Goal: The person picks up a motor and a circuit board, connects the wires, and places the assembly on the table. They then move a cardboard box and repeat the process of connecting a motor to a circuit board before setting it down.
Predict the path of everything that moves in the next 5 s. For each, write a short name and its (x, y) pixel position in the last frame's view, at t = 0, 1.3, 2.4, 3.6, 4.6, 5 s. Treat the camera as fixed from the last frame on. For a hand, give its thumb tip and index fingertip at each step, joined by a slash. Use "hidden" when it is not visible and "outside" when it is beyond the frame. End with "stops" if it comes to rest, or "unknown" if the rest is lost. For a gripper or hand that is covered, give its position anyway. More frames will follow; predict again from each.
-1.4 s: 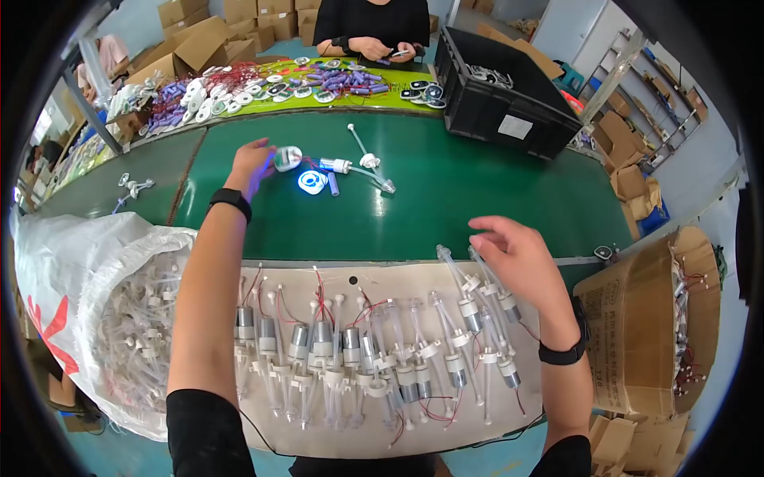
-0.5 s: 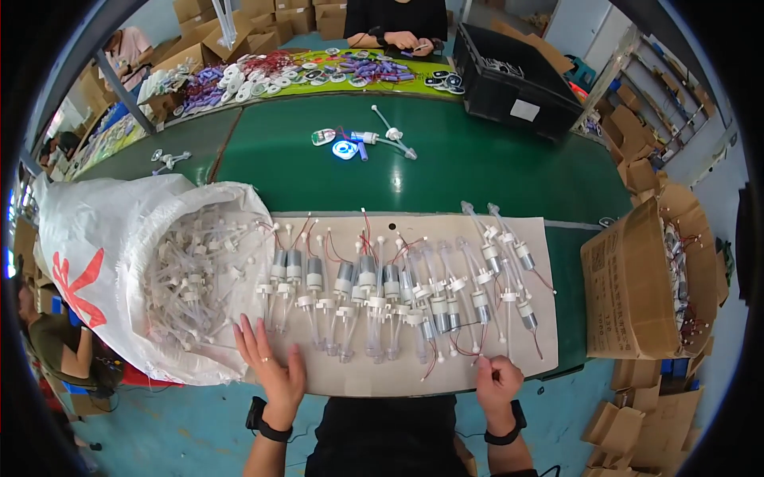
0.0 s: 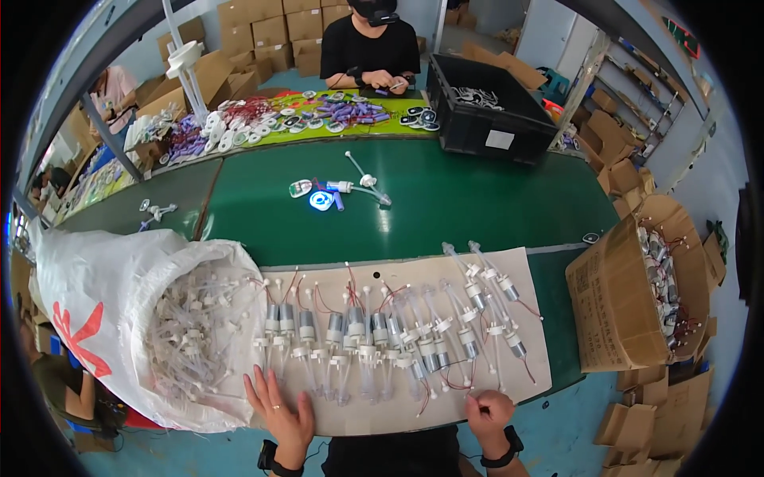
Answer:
pump motor with clear tubes: (504, 284) (504, 284) (504, 284) (502, 279) (538, 223) (514, 202)
right hand: (469, 397)/(479, 406) (465, 397)/(474, 405) (471, 393)/(475, 400) (506, 291)/(513, 276) (545, 230)/(541, 210) (516, 195)/(513, 184)

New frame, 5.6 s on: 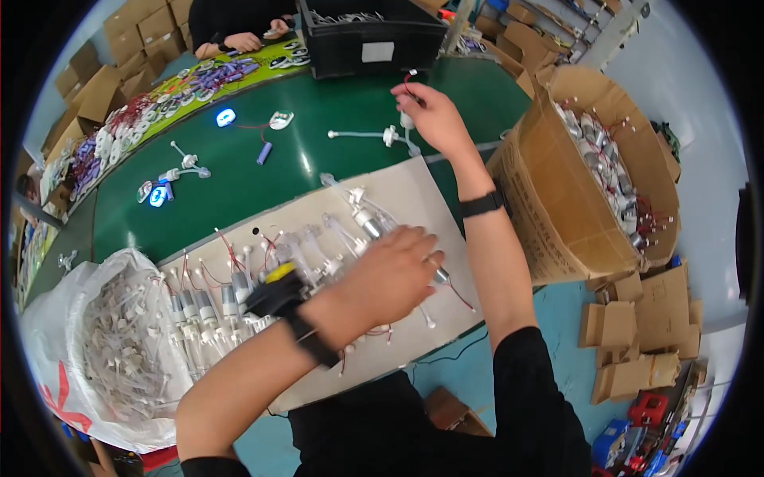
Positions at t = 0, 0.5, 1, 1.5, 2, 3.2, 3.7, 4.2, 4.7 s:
pump motor with clear tubes: (406, 124) (377, 111) (378, 116) (362, 119) (397, 104) (370, 146) (365, 147) (342, 139) (338, 138)
circuit board with battery and blue light: (281, 120) (281, 120) (274, 125) (269, 128) (265, 130) (317, 101) (322, 99) (315, 97) (313, 99)
left hand: (428, 289)/(440, 255) (405, 291)/(409, 265) (343, 75)/(330, 65) (324, 67)/(324, 72) (270, 133)/(263, 121) (310, 95)/(311, 90) (316, 95)/(316, 88) (309, 93)/(308, 85) (308, 95)/(307, 83)
right hand: (400, 102)/(398, 95) (365, 76)/(356, 80) (355, 84)/(344, 86) (332, 80)/(332, 77) (377, 66)/(378, 61) (329, 99)/(329, 95) (335, 100)/(334, 96) (327, 98)/(326, 96) (326, 99)/(324, 97)

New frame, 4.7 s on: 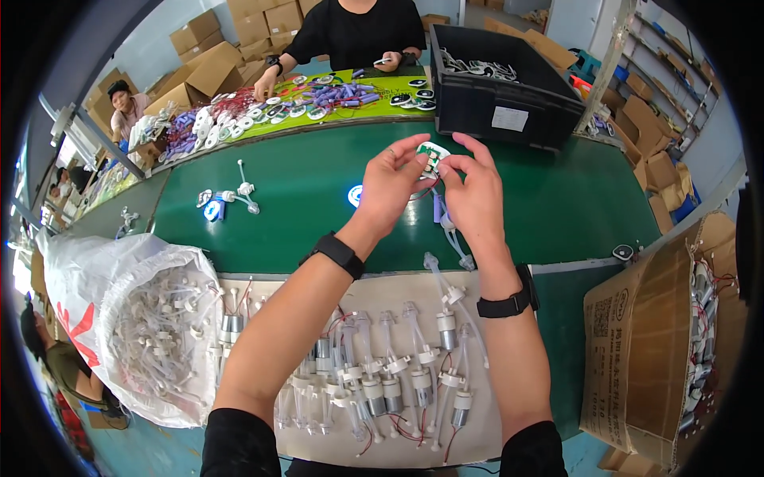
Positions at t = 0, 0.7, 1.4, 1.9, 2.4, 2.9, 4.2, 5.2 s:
pump motor with clear tubes: (449, 222) (443, 221) (438, 219) (435, 219) (435, 217) (433, 218) (428, 220) (422, 220)
circuit board with battery and blue light: (431, 160) (429, 167) (427, 163) (430, 163) (423, 160) (427, 162) (416, 168) (413, 170)
left hand: (426, 156)/(428, 139) (425, 163)/(427, 147) (422, 161)/(425, 144) (426, 161)/(428, 143) (419, 158)/(421, 142) (420, 159)/(424, 143) (409, 159)/(415, 149) (406, 163)/(412, 153)
right hand: (445, 168)/(444, 164) (446, 169)/(446, 167) (443, 170)/(442, 166) (441, 169)/(440, 166) (436, 168)/(436, 162) (438, 170)/(437, 165) (428, 173)/(427, 170) (425, 173)/(423, 168)

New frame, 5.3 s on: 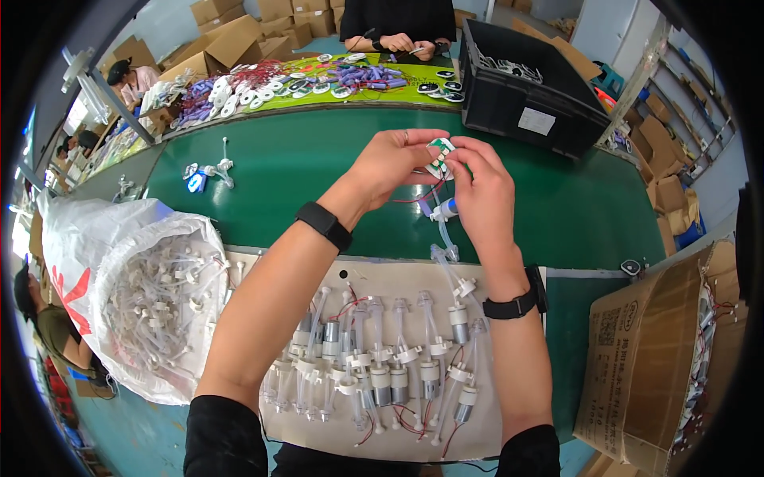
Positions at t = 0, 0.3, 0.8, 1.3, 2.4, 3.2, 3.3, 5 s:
pump motor with clear tubes: (445, 210) (442, 187) (396, 158) (387, 157) (307, 166) stops
circuit board with battery and blue light: (441, 159) (411, 133) (348, 128) (333, 146) (265, 164) stops
left hand: (436, 148)/(442, 139) (409, 127)/(415, 117) (344, 124)/(346, 115) (327, 140)/(326, 136) (249, 379)/(224, 347) (248, 375)/(226, 343) (241, 376)/(218, 344) (256, 372)/(232, 342)
right hand: (456, 163)/(455, 156) (486, 151)/(486, 130) (542, 144)/(538, 134) (542, 151)/(542, 141) (604, 378)/(600, 355) (715, 372)/(718, 352) (717, 339)/(713, 319) (721, 334)/(723, 321)

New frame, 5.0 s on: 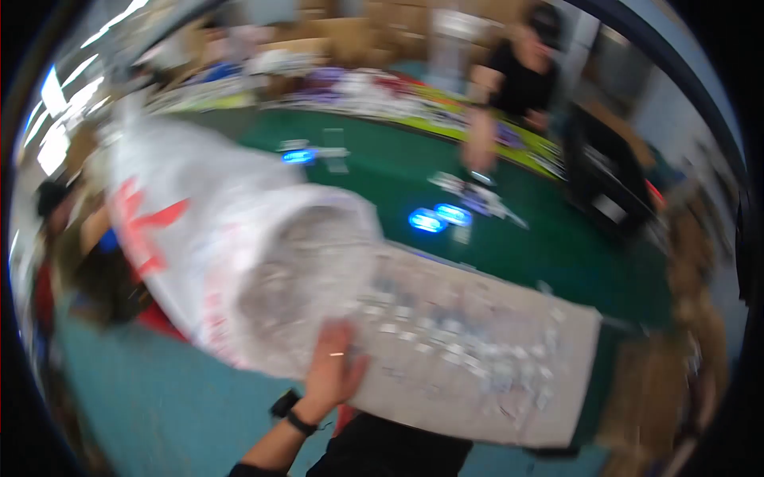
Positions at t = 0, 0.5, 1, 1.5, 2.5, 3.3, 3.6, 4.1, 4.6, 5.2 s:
small silver motor with red wire: hidden (689, 378) (702, 355) (696, 340) (670, 298) (614, 289) (619, 296) (622, 303) (569, 365) (561, 363)
left hand: (361, 359)/(349, 327) (348, 356)/(334, 329) (345, 354)/(331, 326) (329, 357)/(323, 330) (359, 371)/(364, 342) (351, 346)/(337, 312) (351, 348)/(332, 311) (351, 349)/(329, 314) (347, 344)/(329, 310) (340, 346)/(326, 316)

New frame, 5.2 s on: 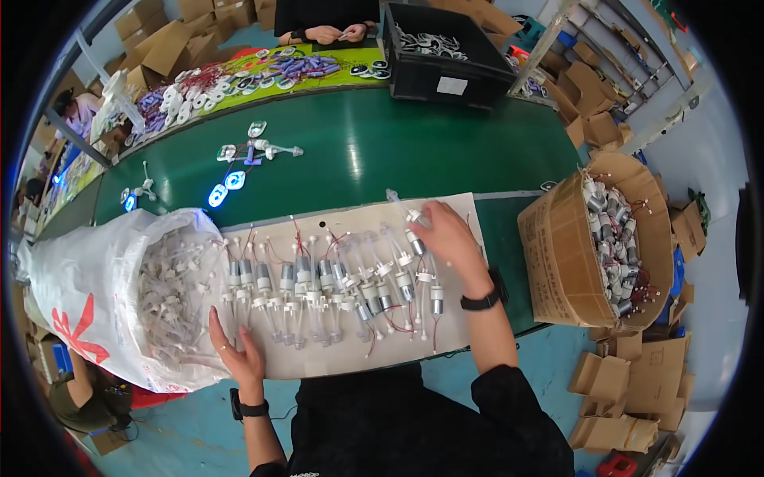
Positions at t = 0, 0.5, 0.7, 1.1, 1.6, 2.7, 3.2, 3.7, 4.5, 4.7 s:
circuit board with battery and blue light: (227, 153) (227, 153) (227, 153) (227, 153) (209, 150) hidden (184, 151) stops
pump motor with clear tubes: (413, 236) (416, 210) (424, 182) (393, 152) (377, 148) (366, 139) (344, 137) (341, 157) (336, 157) (334, 160)
circuit board with battery and blue light: (257, 129) (257, 129) (257, 129) (257, 129) (257, 129) (245, 138) (267, 120) (295, 138) stops
left hand: (238, 329)/(213, 311) (270, 312)/(256, 279) (270, 306)/(264, 274) (234, 217)/(229, 204) (215, 151)/(210, 151) (251, 134)/(245, 126) (267, 115)/(266, 115) (290, 136)/(290, 128) stops
right hand: (415, 221)/(423, 205) (415, 194)/(417, 186) (427, 164)/(425, 157) (403, 141)/(407, 145) (350, 169)/(349, 165) (369, 132)/(367, 130) (340, 128)/(338, 125) (304, 141)/(306, 140) (303, 138)/(303, 135) (301, 137)/(302, 134)

